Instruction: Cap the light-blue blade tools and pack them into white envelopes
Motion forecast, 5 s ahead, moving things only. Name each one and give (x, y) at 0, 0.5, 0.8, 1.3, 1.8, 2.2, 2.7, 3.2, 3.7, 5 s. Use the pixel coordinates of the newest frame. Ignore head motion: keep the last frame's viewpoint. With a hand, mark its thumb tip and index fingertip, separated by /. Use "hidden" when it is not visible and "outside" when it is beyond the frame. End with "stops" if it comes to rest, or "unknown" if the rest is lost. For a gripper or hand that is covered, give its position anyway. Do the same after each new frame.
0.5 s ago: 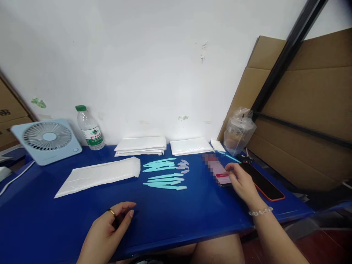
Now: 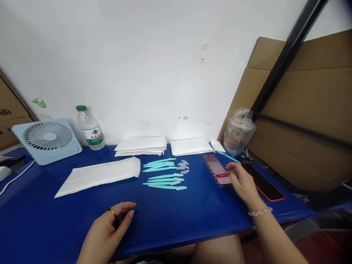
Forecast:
left hand: (133, 214)/(133, 205) (133, 215)/(133, 205) (133, 214)/(133, 204) (140, 194)/(141, 183) (155, 162)/(156, 160) (161, 168)/(163, 164) (163, 174)/(162, 177) (162, 171)/(162, 170) (161, 173)/(160, 175) (167, 181)/(165, 179)
right hand: (231, 172)/(227, 169) (233, 171)/(228, 166) (238, 165)/(234, 159) (231, 152)/(224, 144) (185, 155)/(181, 156) (186, 164)/(183, 166) (177, 175)/(178, 176) (181, 174)/(181, 173) (182, 170)/(183, 173) (181, 194)/(181, 187)

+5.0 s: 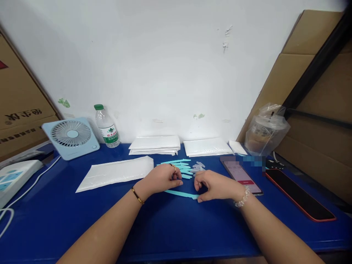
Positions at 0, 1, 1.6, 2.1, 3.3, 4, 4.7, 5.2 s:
left hand: (183, 184)/(180, 182) (176, 174)/(176, 172) (173, 171)/(174, 170) (169, 161)/(171, 160) (170, 164)/(170, 166) (173, 169)/(172, 171) (176, 164)/(177, 164) (177, 171)/(176, 174)
right hand: (200, 200)/(199, 193) (225, 154)/(219, 150) unknown

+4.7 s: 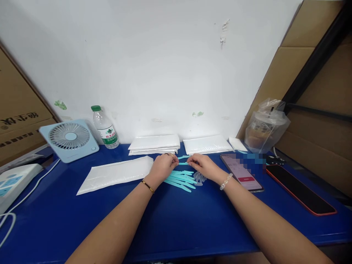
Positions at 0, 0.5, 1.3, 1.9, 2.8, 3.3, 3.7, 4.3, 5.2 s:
left hand: (176, 163)/(177, 163) (177, 171)/(176, 173) (177, 165)/(175, 166) (178, 167)/(178, 161) (178, 162)/(176, 164) (177, 168)/(177, 165) (178, 175)/(178, 178) (179, 166)/(179, 167) (178, 169)/(176, 170)
right hand: (191, 162)/(189, 163) (205, 168)/(205, 167) (197, 161)/(194, 162) (196, 161)/(194, 160) (196, 154)/(194, 153) (197, 172)/(194, 173) (199, 171)/(198, 172) (193, 164)/(191, 166) (198, 169)/(197, 170)

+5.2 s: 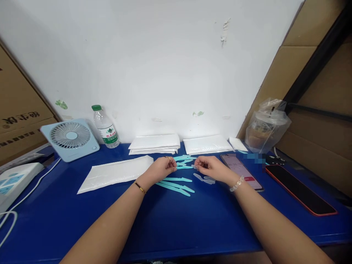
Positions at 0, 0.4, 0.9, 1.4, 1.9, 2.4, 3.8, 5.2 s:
left hand: (177, 169)/(176, 169) (177, 170)/(178, 163) (179, 174)/(178, 175) (179, 168)/(177, 168) (181, 168)/(179, 168) (179, 187)/(179, 182) (180, 185)/(180, 177) (177, 169)/(176, 168)
right hand: (197, 168)/(197, 169) (196, 165)/(195, 164) (196, 166)/(195, 165) (192, 162)/(194, 161) (188, 165)/(190, 164) (211, 177)/(210, 177) (203, 173)/(203, 172) (199, 159)/(200, 158)

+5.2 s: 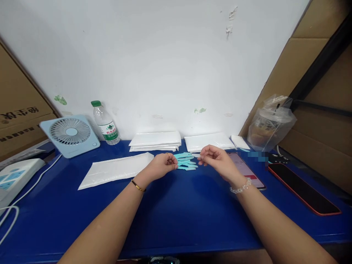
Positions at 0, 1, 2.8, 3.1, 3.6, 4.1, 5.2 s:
white padded envelope: (116, 169) (116, 169) (116, 169) (111, 170) (140, 153) (171, 163) (157, 173)
bunch of light-blue blade tools: (185, 161) (183, 161) (196, 164) (216, 154) (237, 143) (249, 84) hidden
left hand: (178, 166)/(177, 166) (181, 169)/(180, 159) unknown
right hand: (201, 156)/(202, 155) (195, 166)/(193, 166) (186, 166)/(183, 154) (199, 151)/(197, 149) (215, 131)/(213, 146) (203, 90)/(201, 108) (167, 123)/(172, 115)

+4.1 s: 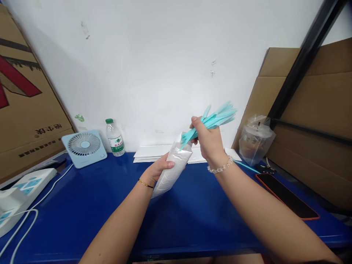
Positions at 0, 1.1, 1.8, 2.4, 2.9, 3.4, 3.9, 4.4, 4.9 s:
white padded envelope: (172, 167) (163, 169) (163, 183) (202, 149) stops
white padded envelope: (152, 151) (152, 151) (152, 151) (152, 151) (152, 151) (154, 151) (152, 156) (166, 148) (121, 138)
left hand: (175, 165)/(185, 156) (165, 159)/(183, 154) (177, 166)/(184, 167) (171, 155)/(179, 158) (161, 159)/(161, 158) (154, 150)/(163, 154) (152, 149)/(153, 147) (179, 153)/(169, 140) (137, 140)/(136, 130)
right hand: (192, 118)/(192, 129) (169, 140)/(172, 134) (191, 167)/(182, 155) (217, 144)/(217, 147) (186, 147)/(186, 145) (178, 149)/(177, 148) (186, 166)/(186, 161) (183, 166)/(181, 170) (197, 157)/(198, 165)

